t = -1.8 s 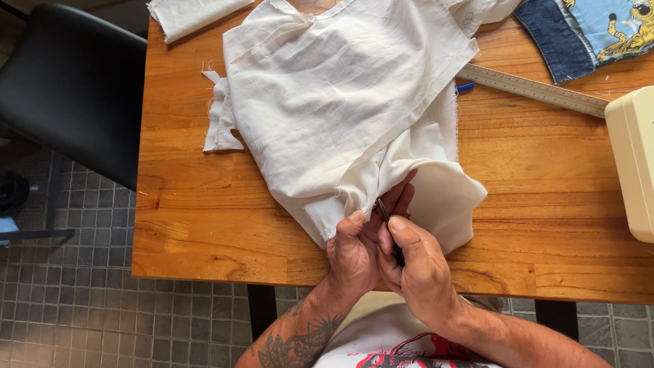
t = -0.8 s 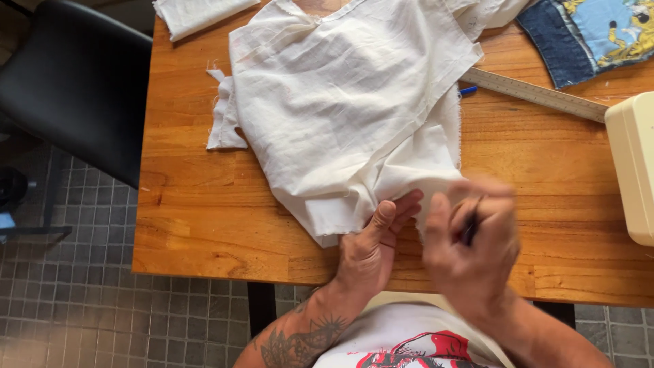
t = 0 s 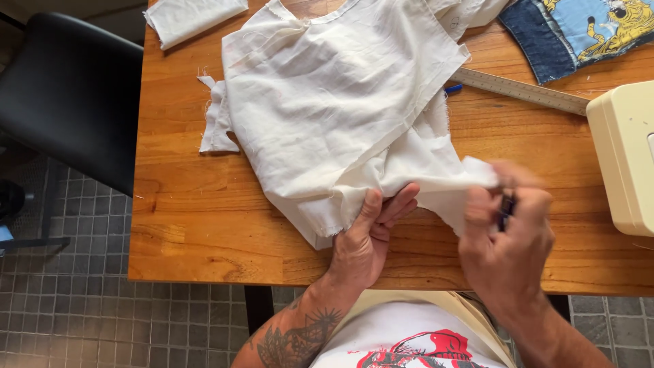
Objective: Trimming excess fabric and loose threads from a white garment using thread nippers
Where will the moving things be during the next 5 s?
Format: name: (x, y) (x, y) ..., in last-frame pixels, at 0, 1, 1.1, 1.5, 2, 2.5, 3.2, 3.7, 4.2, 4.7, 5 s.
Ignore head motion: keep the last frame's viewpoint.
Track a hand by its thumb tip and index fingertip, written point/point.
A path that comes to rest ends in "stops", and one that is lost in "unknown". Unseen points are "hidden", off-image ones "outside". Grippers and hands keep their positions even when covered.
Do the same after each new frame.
blue-handled thread nippers: (505, 208) (392, 229) (393, 229) (394, 230) (394, 229) (393, 230) (392, 232) (446, 187) (481, 222) (507, 227) (439, 268)
left hand: (374, 191)/(400, 181) (363, 210)/(404, 188) (363, 210)/(402, 185) (367, 210)/(406, 187) (366, 212)/(403, 226) (366, 214)/(395, 178) (361, 217)/(396, 179) (346, 208)/(358, 169) (379, 188)/(413, 218) (375, 205)/(410, 186) (375, 207)/(417, 190)
right hand: (476, 192)/(504, 188) (394, 222)/(397, 257) (395, 223)/(398, 259) (395, 221)/(397, 255) (397, 219)/(396, 254) (394, 223)/(399, 257) (393, 225)/(398, 260) (420, 182)/(424, 189) (451, 210)/(454, 205) (476, 210)/(485, 206) (433, 238)/(421, 256)

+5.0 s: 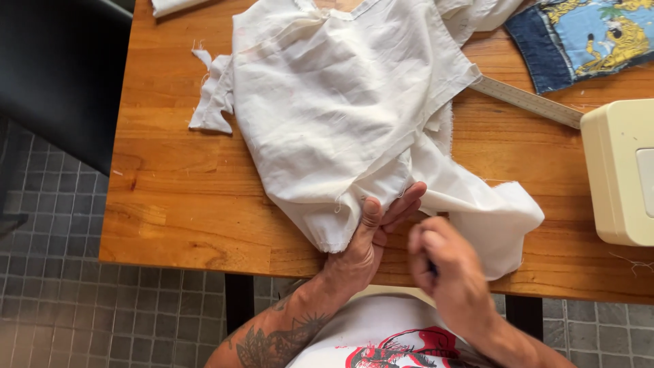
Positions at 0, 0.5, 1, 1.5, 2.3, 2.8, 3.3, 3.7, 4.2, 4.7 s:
blue-handled thread nippers: (431, 266) (402, 225) (399, 223) (399, 229) (394, 230) (395, 231) (392, 229) (389, 228) (446, 200) (488, 224)
left hand: (372, 201)/(414, 187) (364, 195)/(414, 208) (361, 191)/(407, 176) (364, 197)/(413, 183) (359, 200)/(406, 194) (359, 201)/(407, 187) (355, 199)/(412, 180) (352, 197)/(409, 179) (316, 202)/(376, 196) (367, 198)/(380, 217)
right hand: (428, 235)/(414, 253) (409, 217)/(400, 250) (403, 216)/(395, 244) (403, 219)/(397, 249) (392, 226)/(395, 250) (398, 222)/(388, 252) (394, 222)/(393, 251) (393, 219)/(385, 248) (425, 196)/(432, 206) (480, 239)/(463, 256)

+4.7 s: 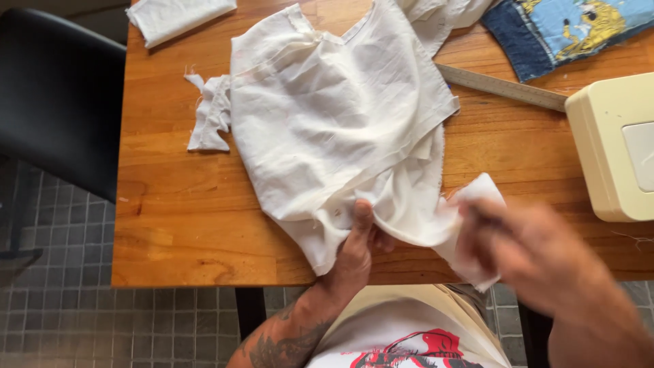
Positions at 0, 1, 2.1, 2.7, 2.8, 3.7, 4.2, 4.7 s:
white garment with pocket: (341, 138) (314, 163) (342, 149) (341, 151) (339, 150) (344, 149) stops
blue-handled thread nippers: (486, 219) hidden hidden (393, 230) stops
left hand: (365, 204)/(380, 221) (373, 224)/(371, 244) (372, 221)/(401, 213) (379, 223)/(406, 204) (374, 218)/(400, 196) (381, 220)/(407, 194) (378, 218)/(409, 194) (376, 223)/(406, 204)
right hand: (480, 234)/(465, 252) (309, 98)/(269, 83) (446, 245)/(422, 249) (400, 233)/(400, 267) (400, 231)/(398, 266) (400, 227)/(398, 261) stops

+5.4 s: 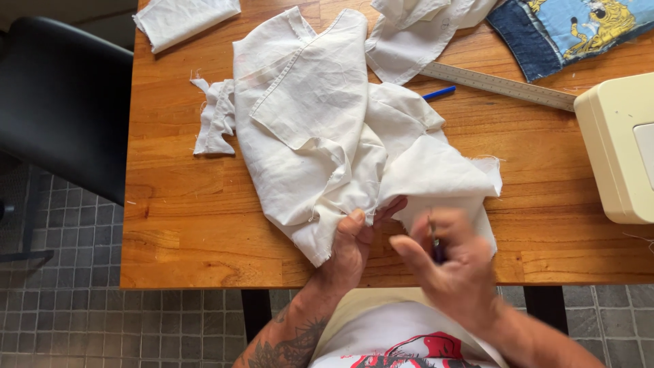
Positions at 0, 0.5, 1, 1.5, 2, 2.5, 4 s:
blue-handled thread nippers: (436, 243) (466, 221) (469, 218) (407, 247) (400, 241) (397, 229) (402, 240)
left hand: (363, 213)/(396, 200) (389, 208)/(415, 236) (375, 209)/(400, 204) (376, 215)/(412, 210) (373, 211)/(412, 202) (371, 203)/(411, 194) (371, 216)/(422, 196)
right hand: (400, 244)/(418, 235) (440, 209)/(442, 200) (456, 223)/(443, 228) (412, 234)/(409, 268) (403, 230)/(398, 261) (402, 221)/(399, 253) (408, 230)/(410, 262)

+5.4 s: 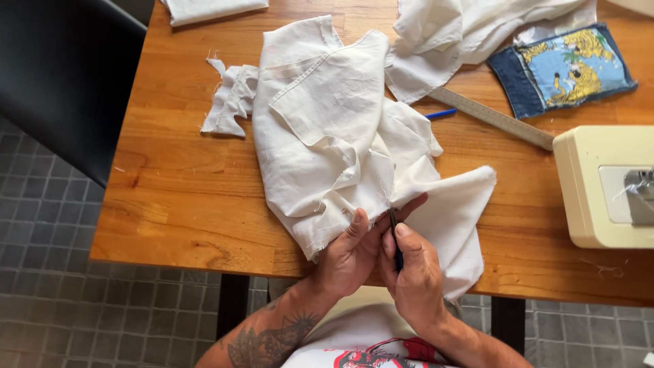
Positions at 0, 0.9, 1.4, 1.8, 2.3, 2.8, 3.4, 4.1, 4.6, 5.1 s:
white garment with pocket: (360, 149) (352, 145) (347, 145) (350, 145) (355, 148) (356, 149) (351, 146) stops
blue-handled thread nippers: (396, 239) (395, 234) (399, 255) (454, 225) (454, 239) (437, 240) (397, 241) (394, 235) (395, 236) (394, 229)
left hand: (361, 211)/(414, 200) (357, 205)/(418, 197) (341, 203)/(401, 192) (356, 211)/(405, 214) (386, 190)/(386, 205) (372, 207)/(409, 209) (366, 201)/(407, 205) (366, 199)/(408, 192) (364, 195)/(412, 197) (364, 194)/(393, 186)
right hand: (400, 229)/(398, 259) (400, 224)/(400, 255) (403, 231)/(394, 259) (429, 220)/(436, 216) (437, 226)/(449, 226) (434, 245)/(423, 265) (404, 225)/(390, 256) (398, 222)/(396, 257) (399, 220)/(396, 258) (397, 219)/(400, 250)

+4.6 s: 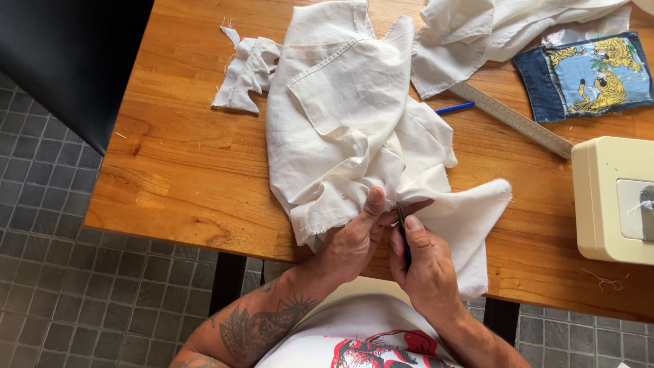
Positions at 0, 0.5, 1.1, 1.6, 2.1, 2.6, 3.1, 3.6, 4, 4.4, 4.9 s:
white garment with pocket: (370, 138) (369, 137) (368, 134) (371, 133) (374, 134) (370, 130) (364, 132) (357, 132) (368, 139) stops
blue-handled thread nippers: (404, 233) (403, 226) (403, 217) (407, 217) (408, 215) (404, 211) (403, 217) (451, 223) (475, 225) (461, 256) (486, 230)
left hand: (379, 189)/(426, 195) (378, 188)/(407, 183) (383, 181)/(423, 179) (377, 180)/(410, 165) (378, 174)/(423, 168) (373, 174)/(407, 159) (366, 176)/(405, 164) (354, 179)/(393, 170) (365, 186)/(370, 175) (409, 207)/(394, 234) (393, 191)/(413, 198)
right hand: (410, 217)/(403, 255) (407, 216)/(407, 248) (409, 213)/(413, 249) (414, 210)/(408, 243) (416, 208)/(411, 242) (413, 207)/(407, 241) (411, 207)/(402, 242) (416, 226)/(444, 201) (445, 211)/(456, 215) (437, 229)/(444, 227) (474, 233)/(463, 246)

